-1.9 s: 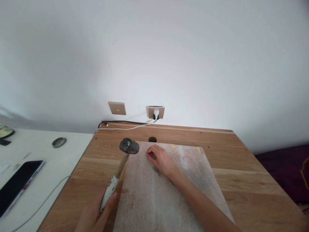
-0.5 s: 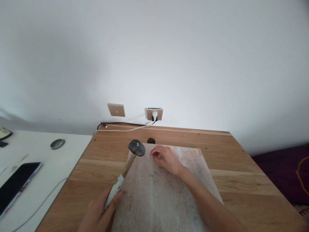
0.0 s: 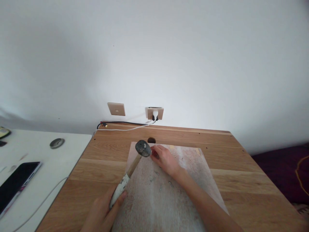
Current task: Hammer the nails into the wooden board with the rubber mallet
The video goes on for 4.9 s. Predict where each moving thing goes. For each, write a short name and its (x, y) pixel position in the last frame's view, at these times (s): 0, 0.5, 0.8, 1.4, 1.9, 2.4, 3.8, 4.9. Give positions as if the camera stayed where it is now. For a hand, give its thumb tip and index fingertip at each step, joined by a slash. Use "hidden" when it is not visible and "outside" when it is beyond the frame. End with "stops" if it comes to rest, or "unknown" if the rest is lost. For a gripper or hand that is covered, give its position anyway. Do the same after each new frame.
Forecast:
rubber mallet with white grip: (128, 175) (136, 174) (127, 172) (127, 173) (142, 172) (139, 173) (145, 173) hidden
small metal nail: hidden (161, 165) (157, 154) (156, 153) hidden hidden hidden hidden
left hand: (123, 192)/(127, 190) (129, 190)/(132, 191) (124, 189)/(126, 187) (123, 189)/(126, 187) (135, 188)/(137, 192) (134, 189)/(135, 194) (139, 190)/(139, 194) unknown
right hand: (153, 156)/(149, 153) (165, 168)/(163, 169) (160, 156)/(157, 158) (159, 155)/(153, 153) (167, 158)/(161, 151) (170, 164)/(165, 164) (164, 158)/(162, 150) (173, 157)/(169, 158)

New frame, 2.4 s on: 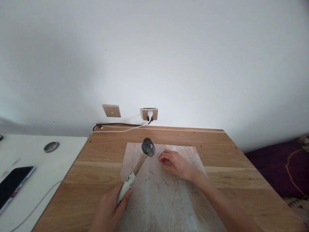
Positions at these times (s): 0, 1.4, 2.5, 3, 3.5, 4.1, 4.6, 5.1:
rubber mallet with white grip: (134, 173) (141, 173) hidden (146, 172) (147, 170) (144, 171) (154, 170) (146, 169)
right hand: (166, 164)/(160, 164) (160, 157)/(157, 150) (168, 157)/(165, 158) (166, 157)/(164, 152) (160, 194)/(159, 194) (174, 156)/(171, 156) (173, 157)/(172, 154) (156, 176)/(149, 176)

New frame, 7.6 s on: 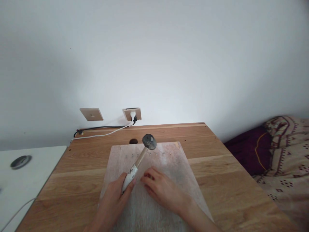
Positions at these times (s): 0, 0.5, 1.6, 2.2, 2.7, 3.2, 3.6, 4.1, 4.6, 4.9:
rubber mallet with white grip: (136, 166) (131, 170) (153, 167) (158, 166) (155, 178) (152, 191) stops
pale wooden board: (150, 188) (150, 188) (150, 188) (150, 188) (150, 188) (164, 188) (220, 184) (179, 181) (143, 185) (143, 185)
small metal nail: hidden (147, 172) (172, 155) (172, 155) (172, 154) (172, 154) (172, 154) (172, 154) hidden hidden
left hand: (133, 180)/(131, 187) (129, 185)/(127, 192) (147, 181)/(145, 188) (150, 180)/(149, 184) unknown
right hand: (147, 184)/(141, 185) (150, 174)/(147, 175) (172, 154)/(171, 152) (174, 156)/(173, 146) (193, 167)/(190, 161) (206, 180)/(198, 168) unknown

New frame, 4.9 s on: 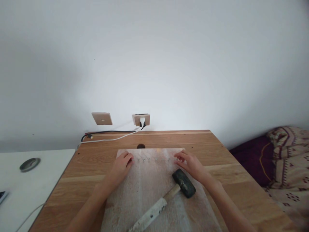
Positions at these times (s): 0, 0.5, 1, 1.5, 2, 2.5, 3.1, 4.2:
pale wooden board: (154, 193) (154, 193) (154, 193) (154, 193) (154, 193) (154, 193) (154, 193) (142, 196)
left hand: (133, 161)/(132, 163) (140, 161)/(136, 163) (135, 154)/(138, 160) (144, 160)/(143, 164) (144, 158)/(144, 164) (142, 153)/(139, 162) (150, 158)/(150, 166) (102, 213)/(105, 195)
right hand: (175, 159)/(176, 159) (170, 154)/(176, 161) (174, 146)/(170, 155) (164, 151)/(163, 156) (156, 155)/(157, 159) (151, 158)/(153, 162) (166, 156)/(164, 157) (185, 184)/(177, 174)

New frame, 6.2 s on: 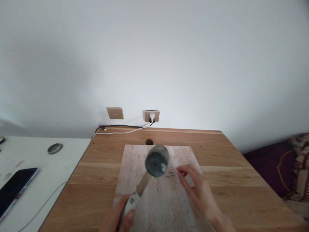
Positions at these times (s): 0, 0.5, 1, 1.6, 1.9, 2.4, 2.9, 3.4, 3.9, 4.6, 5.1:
rubber mallet with white grip: hidden hidden (107, 180) (121, 174) (120, 173) (115, 177) (112, 181) (111, 181) (125, 174) (124, 174) (122, 176)
right hand: (180, 174)/(177, 172) (144, 168)/(139, 169) (141, 158)/(136, 157) (149, 159)/(145, 151) (165, 178)/(158, 180) (149, 157)/(144, 159) (147, 156)/(145, 160) (146, 156)/(143, 160) (147, 158)/(143, 150) (155, 158)/(151, 160) (154, 155)/(151, 158)

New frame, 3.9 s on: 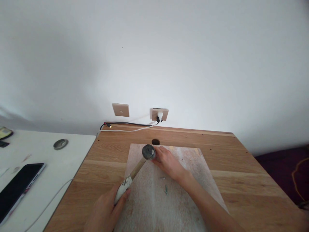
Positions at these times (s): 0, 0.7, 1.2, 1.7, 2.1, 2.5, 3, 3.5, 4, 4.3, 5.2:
rubber mallet with white grip: (132, 176) (130, 175) (128, 177) (127, 178) (129, 178) (142, 174) (135, 174) (132, 176) (142, 172) (146, 172) (136, 175)
left hand: (125, 190)/(128, 193) (125, 188)/(128, 190) (122, 191)/(125, 193) (122, 192)/(124, 193) (123, 192)/(125, 194) (133, 188)/(134, 191) (131, 188)/(132, 188) (127, 191)/(129, 191) (138, 185)/(137, 192) (139, 185)/(138, 193) (131, 188)/(132, 190)
right hand: (153, 159)/(149, 150) (162, 159)/(157, 161) (161, 155)/(157, 159) (160, 156)/(157, 160) (159, 156)/(153, 154) (174, 168)/(170, 164) (171, 162)/(167, 162) (164, 157)/(161, 161) (164, 157)/(159, 149) (167, 160)/(164, 146) (179, 166)/(172, 166)

